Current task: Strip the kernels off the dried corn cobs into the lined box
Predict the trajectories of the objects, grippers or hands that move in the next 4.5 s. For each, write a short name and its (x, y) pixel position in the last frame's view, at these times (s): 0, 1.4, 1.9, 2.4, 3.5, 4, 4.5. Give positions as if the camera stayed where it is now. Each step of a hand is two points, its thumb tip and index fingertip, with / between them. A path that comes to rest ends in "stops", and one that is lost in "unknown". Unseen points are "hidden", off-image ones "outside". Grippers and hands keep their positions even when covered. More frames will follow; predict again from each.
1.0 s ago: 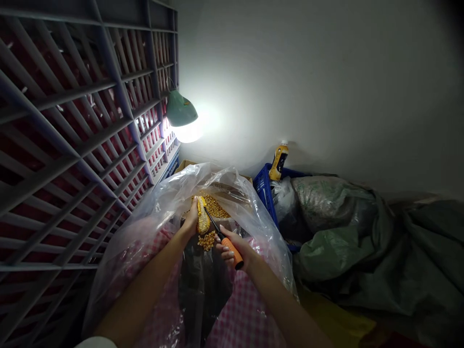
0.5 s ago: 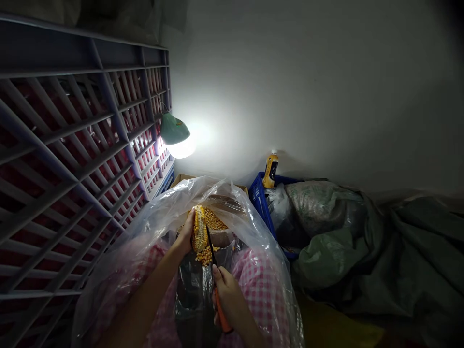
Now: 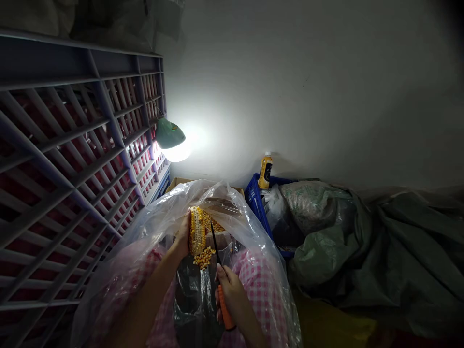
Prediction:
dried yellow corn cob: (197, 232) (200, 234) (202, 237) (204, 239) (205, 239) (204, 239) hidden
orange-handled screwdriver: (221, 276) (217, 300) hidden hidden (219, 301) stops
left hand: (192, 211)/(202, 218) (201, 213)/(206, 218) unknown
right hand: (217, 262)/(214, 280) (213, 306)/(206, 306) unknown

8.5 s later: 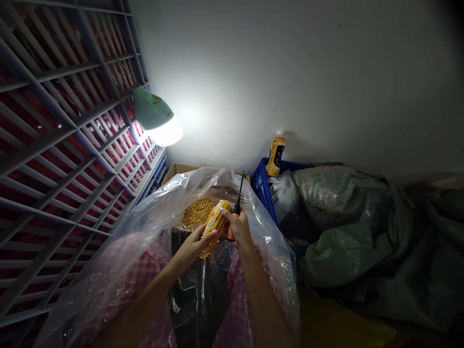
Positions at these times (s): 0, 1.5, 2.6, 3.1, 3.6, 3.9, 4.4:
dried yellow corn cob: (216, 223) (219, 222) (217, 225) (218, 223) (218, 224) (214, 224) (211, 231)
left hand: (219, 232)/(218, 226) (209, 226)/(215, 224) (208, 229)/(215, 229) (210, 232)/(212, 221) (206, 228)/(212, 228) (207, 225)/(206, 235) (210, 225)/(208, 232)
right hand: (222, 210)/(228, 208) (230, 205)/(236, 208) (226, 208)/(234, 210) (228, 206)/(234, 209) (228, 207)/(234, 211) (223, 209)/(231, 210) (216, 217)/(225, 213)

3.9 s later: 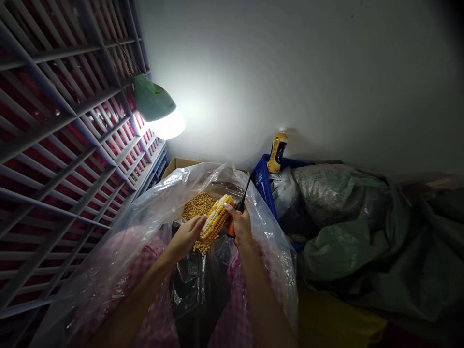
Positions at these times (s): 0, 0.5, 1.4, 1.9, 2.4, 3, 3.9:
dried yellow corn cob: (217, 218) (213, 226) (205, 232) (204, 236) (200, 237) stops
orange-handled screwdriver: (240, 206) (235, 206) (224, 209) (222, 210) (215, 210) stops
left hand: (210, 219)/(209, 229) (212, 219)/(210, 227) (208, 214)/(209, 223) (204, 212)/(207, 223) (200, 209)/(209, 216) (198, 209)/(206, 215) unknown
right hand: (226, 204)/(233, 205) (219, 211)/(228, 208) (211, 214)/(217, 213) (208, 215)/(215, 217) (201, 220)/(209, 218) stops

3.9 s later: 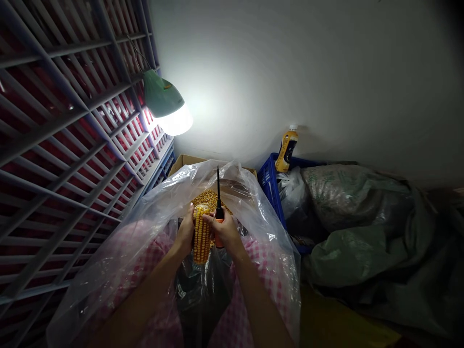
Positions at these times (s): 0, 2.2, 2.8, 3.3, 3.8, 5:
dried yellow corn cob: (202, 235) (198, 229) (196, 226) (200, 220) (209, 226) (218, 225)
orange-handled screwdriver: (219, 208) (218, 212) (208, 226) (213, 221) hidden (239, 213)
right hand: (203, 216)/(210, 214) (202, 217)/(209, 218) (189, 240)/(196, 226) (195, 230)/(202, 219) unknown

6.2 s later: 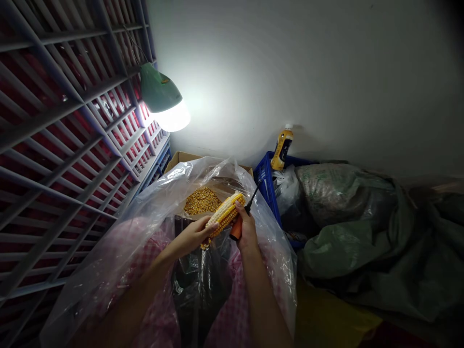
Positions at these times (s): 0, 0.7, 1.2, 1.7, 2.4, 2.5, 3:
dried yellow corn cob: (225, 215) (210, 229) (205, 229) (201, 229) stops
orange-handled screwdriver: (246, 209) (230, 212) (224, 213) (220, 216) (216, 215) stops
left hand: (217, 220)/(218, 227) (210, 210)/(215, 211) (202, 205)/(208, 212) (198, 201)/(207, 211) (200, 206)/(204, 212) (195, 201)/(207, 213) (193, 204)/(205, 210)
right hand: (234, 203)/(238, 208) (215, 213)/(217, 211) (209, 217)/(212, 215) (207, 216)/(208, 217) (200, 221)/(203, 215) stops

